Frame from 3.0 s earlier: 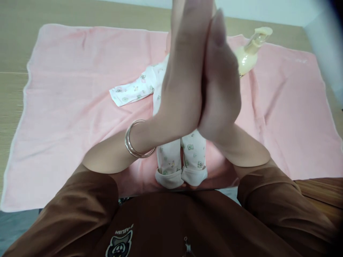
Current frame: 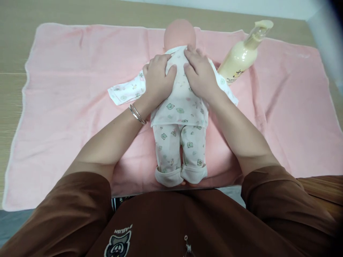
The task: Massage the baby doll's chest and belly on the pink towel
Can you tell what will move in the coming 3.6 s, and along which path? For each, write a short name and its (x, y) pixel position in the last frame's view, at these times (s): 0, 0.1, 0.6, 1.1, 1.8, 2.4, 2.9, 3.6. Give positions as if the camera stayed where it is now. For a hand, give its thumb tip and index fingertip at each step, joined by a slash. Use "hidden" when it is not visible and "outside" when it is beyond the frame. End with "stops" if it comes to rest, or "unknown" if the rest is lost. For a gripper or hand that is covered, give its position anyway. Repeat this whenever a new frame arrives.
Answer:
left hand: (173, 66)/(176, 59) (173, 67)/(176, 59) (171, 66)/(170, 57) (178, 74)/(180, 63) (174, 73)/(179, 71) (173, 75)/(178, 71) (171, 66)/(173, 63) (171, 69)/(172, 66)
right hand: (187, 66)/(182, 51) (190, 62)/(190, 48) (188, 69)/(181, 57) unknown

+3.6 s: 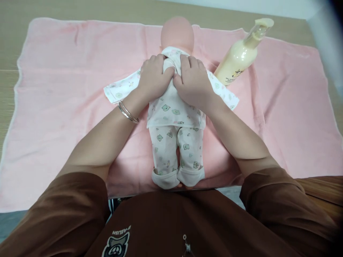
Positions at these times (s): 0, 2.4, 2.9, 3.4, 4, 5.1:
left hand: (169, 68)/(170, 65) (173, 69)/(176, 67) (174, 76)/(175, 61) (172, 68)/(174, 60) (169, 67)/(171, 66) (172, 67)/(172, 66)
right hand: (179, 73)/(179, 59) (180, 70)/(184, 64) (183, 65)/(182, 66) (181, 71)/(178, 74) (181, 73)/(181, 82) (180, 69)/(184, 76)

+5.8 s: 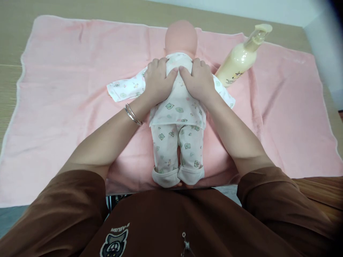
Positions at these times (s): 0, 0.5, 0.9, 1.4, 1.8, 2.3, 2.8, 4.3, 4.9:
left hand: (176, 69)/(174, 59) (177, 70)/(173, 63) (177, 73)/(178, 64) (180, 76)/(182, 72) (171, 68)/(173, 70) (178, 78)/(184, 73) (170, 68)/(174, 67) (172, 73)/(176, 71) (172, 72)/(177, 65)
right hand: (182, 66)/(190, 68) (184, 64)/(190, 68) (183, 72)/(190, 67) (184, 68)/(191, 60) (177, 82)/(183, 64) (185, 68)/(188, 62) (180, 78)/(185, 65) (182, 73)/(181, 72) (182, 75)/(185, 70)

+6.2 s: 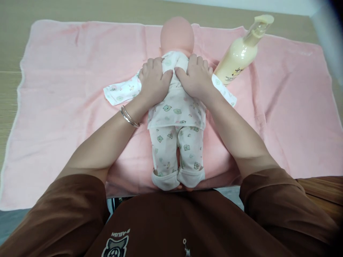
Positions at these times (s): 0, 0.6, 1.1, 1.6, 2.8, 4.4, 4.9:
left hand: (170, 72)/(166, 62) (169, 72)/(170, 62) (168, 68)/(171, 65) (167, 67)/(170, 62) (166, 70)/(171, 62) outside outside
right hand: (178, 67)/(186, 67) (181, 62)/(189, 64) (177, 77)/(186, 62) (184, 67)/(190, 51) (173, 74)/(174, 55) outside unknown

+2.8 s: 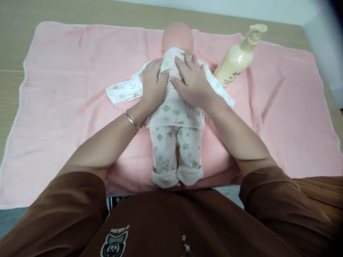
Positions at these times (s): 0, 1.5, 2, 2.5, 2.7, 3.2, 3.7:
left hand: (167, 72)/(172, 65) outside/(247, 7) outside/(235, 3) unknown
right hand: (174, 75)/(175, 59) (259, 7)/outside unknown

